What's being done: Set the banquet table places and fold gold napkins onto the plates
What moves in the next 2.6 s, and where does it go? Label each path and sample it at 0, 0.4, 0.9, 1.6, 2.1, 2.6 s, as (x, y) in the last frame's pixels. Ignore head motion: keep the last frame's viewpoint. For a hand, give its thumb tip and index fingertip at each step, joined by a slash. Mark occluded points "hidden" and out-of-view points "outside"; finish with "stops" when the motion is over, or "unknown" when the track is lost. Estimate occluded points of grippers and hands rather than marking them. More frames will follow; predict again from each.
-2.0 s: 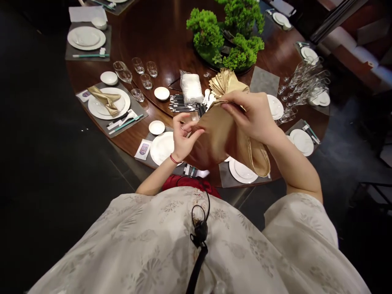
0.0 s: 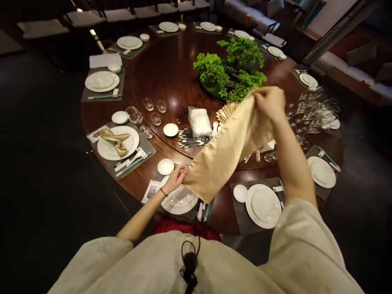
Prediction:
gold satin napkin: (225, 149) (206, 131) stops
left hand: (186, 170)/(189, 166) (189, 145)/(194, 145) (191, 145)/(193, 147) (187, 137)/(185, 141) stops

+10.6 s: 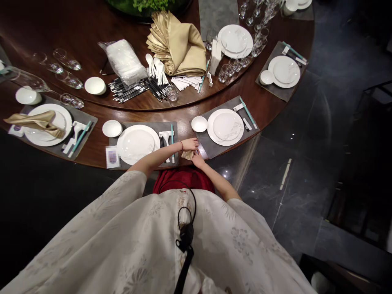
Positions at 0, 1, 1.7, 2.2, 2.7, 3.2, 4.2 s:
gold satin napkin: (189, 153) (168, 137) (135, 140) (136, 143) stops
small clear glass: (173, 95) (173, 95) (173, 95) (173, 95) (173, 95) (173, 95) (163, 115)
left hand: (195, 151)/(195, 151) (166, 147)/(162, 143) (134, 147)/(131, 146) (141, 149)/(139, 149) (139, 153)/(122, 153) (157, 112)/(156, 107) (137, 106)/(138, 106)
right hand: (191, 159)/(187, 157) (170, 141)/(167, 141) (141, 146)/(139, 143) (142, 141)/(143, 141) (169, 120)/(169, 115) (181, 110)/(183, 102) (166, 125)/(168, 113)

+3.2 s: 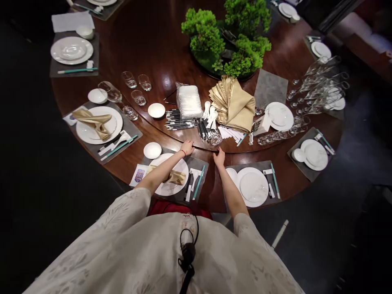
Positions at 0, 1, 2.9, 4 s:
small clear glass: (216, 139) (199, 154) stops
left hand: (194, 148)/(194, 143) (180, 139)/(180, 138) (160, 131)/(156, 131) (135, 174)/(139, 169)
right hand: (214, 153)/(218, 147) (196, 162)/(201, 151) (286, 131)/(288, 132) unknown

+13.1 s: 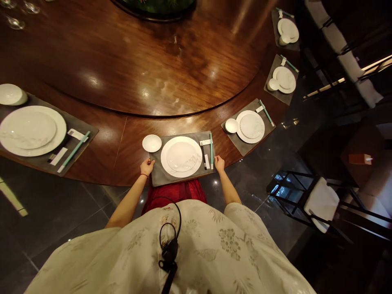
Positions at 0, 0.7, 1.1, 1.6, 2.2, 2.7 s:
gray placemat with place setting: (182, 158) (186, 155) (179, 156) (175, 152) stops
gray placemat with place setting: (37, 133) (37, 133) (37, 133) (40, 130) (42, 131) (61, 141)
left hand: (154, 161)/(151, 164) (162, 162)/(158, 165) (161, 164)/(159, 167) (63, 165)/(59, 162) (64, 163)/(61, 169) (84, 173)/(84, 178)
right hand: (215, 157)/(214, 159) (220, 153)/(219, 156) (220, 150)/(223, 148) (105, 127)/(109, 126) (105, 125)/(110, 126) (119, 132)/(124, 133)

